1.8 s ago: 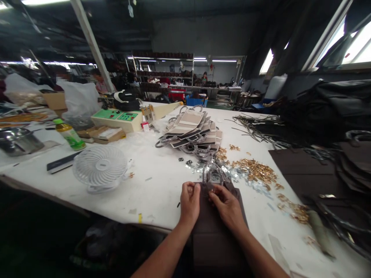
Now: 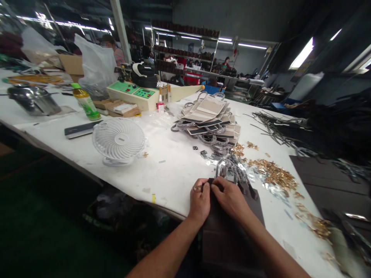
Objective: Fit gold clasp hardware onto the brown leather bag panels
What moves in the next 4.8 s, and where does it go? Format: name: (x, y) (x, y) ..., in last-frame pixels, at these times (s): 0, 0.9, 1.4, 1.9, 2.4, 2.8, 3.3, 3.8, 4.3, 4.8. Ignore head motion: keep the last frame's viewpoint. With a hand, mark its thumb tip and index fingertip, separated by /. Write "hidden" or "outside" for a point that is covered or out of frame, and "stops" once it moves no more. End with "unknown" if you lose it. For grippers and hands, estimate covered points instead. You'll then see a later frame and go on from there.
brown leather bag panel with handle: (227, 229) (241, 220) (256, 226) (256, 228) (247, 229) (257, 240) (249, 240) (248, 240) (253, 243) (254, 245)
small gold strap fitting: hidden hidden (312, 204) (269, 201) (264, 201) (260, 201) (260, 196) (260, 197) (268, 200) hidden
left hand: (207, 183)/(210, 183) (217, 178)/(207, 170) (250, 190)/(260, 183) (256, 191)/(256, 192) (265, 199)/(268, 196) (286, 188)/(278, 185) (249, 204)/(244, 187) (250, 203)/(247, 189) (253, 201)/(254, 192) (257, 205)/(260, 201)
right hand: (214, 185)/(212, 188) (297, 203)/(291, 199) (304, 214)/(303, 215) (270, 205)/(264, 201) (253, 206)/(246, 199) (262, 204)/(255, 197) (262, 200)/(257, 196) (262, 202)/(256, 197) (270, 205)/(262, 197) (267, 208)/(259, 200)

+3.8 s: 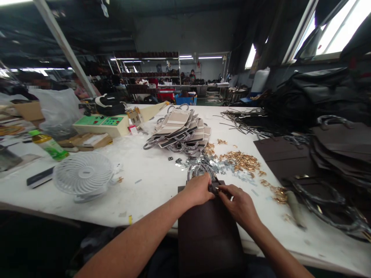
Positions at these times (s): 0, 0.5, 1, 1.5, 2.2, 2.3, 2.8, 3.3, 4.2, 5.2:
brown leather bag panel with handle: (209, 230) (209, 230) (209, 231) (209, 232) (206, 223) (208, 219) (211, 226) stops
gold clasp piece: hidden hidden hidden hidden hidden hidden (219, 157) (216, 177) (210, 199) (212, 202)
left hand: (213, 196)/(209, 185) (213, 194)/(212, 186) (215, 196)/(215, 193) (213, 193)/(215, 193) (210, 193)/(211, 194) (206, 193)/(208, 191) (202, 203)/(205, 206) (208, 204)/(208, 194) (211, 202)/(209, 199) (213, 203)/(211, 202)
right hand: (221, 193)/(218, 189) (224, 193)/(220, 188) (224, 196)/(219, 191) (225, 196)/(219, 195) (218, 191)/(224, 191) (218, 189)/(226, 193) (220, 160)/(220, 157) (216, 174)/(215, 175) (214, 201)/(212, 202) (214, 205)/(218, 209)

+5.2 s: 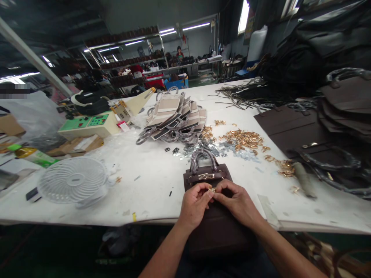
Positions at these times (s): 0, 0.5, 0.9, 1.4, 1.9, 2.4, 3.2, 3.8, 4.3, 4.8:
gold clasp piece: (212, 190) (212, 190) (212, 190) (213, 190) (212, 191) (207, 200) (218, 172) hidden hidden hidden
left hand: (213, 191)/(212, 189) (212, 192)/(212, 189) (212, 193)/(212, 189) (212, 194)/(212, 190) (212, 194)/(211, 189) (193, 192)/(179, 175) (190, 175)/(203, 176) (188, 175)/(202, 174) stops
right hand: (214, 193)/(219, 196) (217, 192)/(216, 192) (216, 188)/(215, 195) (218, 187)/(215, 189) (215, 194)/(212, 190) (210, 201)/(210, 201) (223, 175)/(218, 172) (211, 175)/(208, 173) (209, 176)/(208, 177) (206, 178)/(205, 178)

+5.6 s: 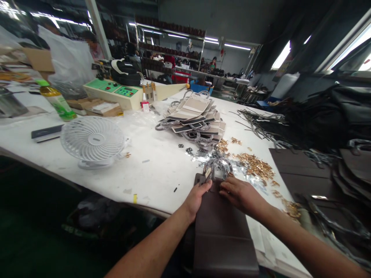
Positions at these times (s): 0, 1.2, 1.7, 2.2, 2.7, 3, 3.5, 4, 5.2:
brown leather bag panel with handle: (223, 225) (223, 228) (222, 226) (212, 219) (217, 194) (248, 195) (217, 155) (193, 105) (193, 105)
brown leather bag panel with handle: hidden hidden hidden hidden hidden (238, 226) hidden hidden (208, 209)
right hand: (222, 192)/(221, 191) (224, 192)/(219, 193) (224, 192)/(221, 190) (229, 206)/(220, 194) (230, 237)/(245, 189) (298, 191)/(268, 174) (231, 117)/(227, 111) (223, 132)/(223, 131) (226, 190)/(226, 184)

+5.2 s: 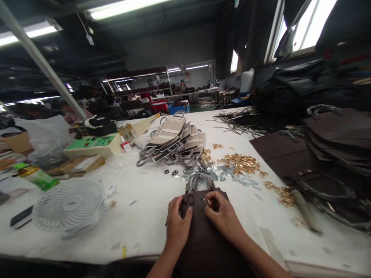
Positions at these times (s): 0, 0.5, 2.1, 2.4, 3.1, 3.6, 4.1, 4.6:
brown leather bag panel with handle: (203, 233) (208, 232) (216, 231) (207, 234) (201, 239) (200, 242) (200, 246) (202, 245)
small gold strap fitting: (206, 202) (206, 198) (210, 195) (198, 200) (185, 201) (185, 201) hidden hidden
left hand: (188, 207)/(184, 197) (195, 199)/(187, 194) (190, 192)/(185, 189) (179, 202)/(177, 196) (177, 203)/(176, 197) (176, 204)/(175, 198) (177, 206)/(175, 198) (177, 205)/(176, 202)
right hand: (209, 206)/(208, 200) (205, 204)/(202, 198) (211, 196)/(206, 195) (200, 202)/(199, 201) (186, 204)/(188, 203) (185, 205)/(188, 202) (184, 207)/(184, 204) (182, 204)/(185, 199)

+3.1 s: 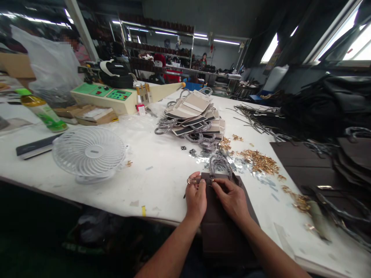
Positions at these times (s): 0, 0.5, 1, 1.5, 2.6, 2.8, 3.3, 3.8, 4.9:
brown leather bag panel with handle: (225, 218) (224, 220) (223, 223) (225, 223) (233, 212) (234, 213) (244, 224) (244, 224) (240, 221)
small gold strap fitting: hidden hidden hidden hidden (263, 167) (271, 165) (246, 193) (245, 192) hidden
left hand: (202, 180)/(200, 174) (202, 180)/(200, 174) (201, 183)/(198, 175) (203, 182)/(201, 178) (212, 179)/(207, 178) (213, 180)/(207, 175) (243, 199)/(246, 193) (242, 200)/(246, 200) (258, 175)/(255, 173)
right hand: (215, 184)/(213, 182) (212, 183)/(212, 182) (209, 186)/(207, 183) (208, 182)/(209, 178) (262, 169)/(260, 170) (271, 167)/(266, 164) (257, 196)/(247, 185) (250, 196)/(241, 196) unknown

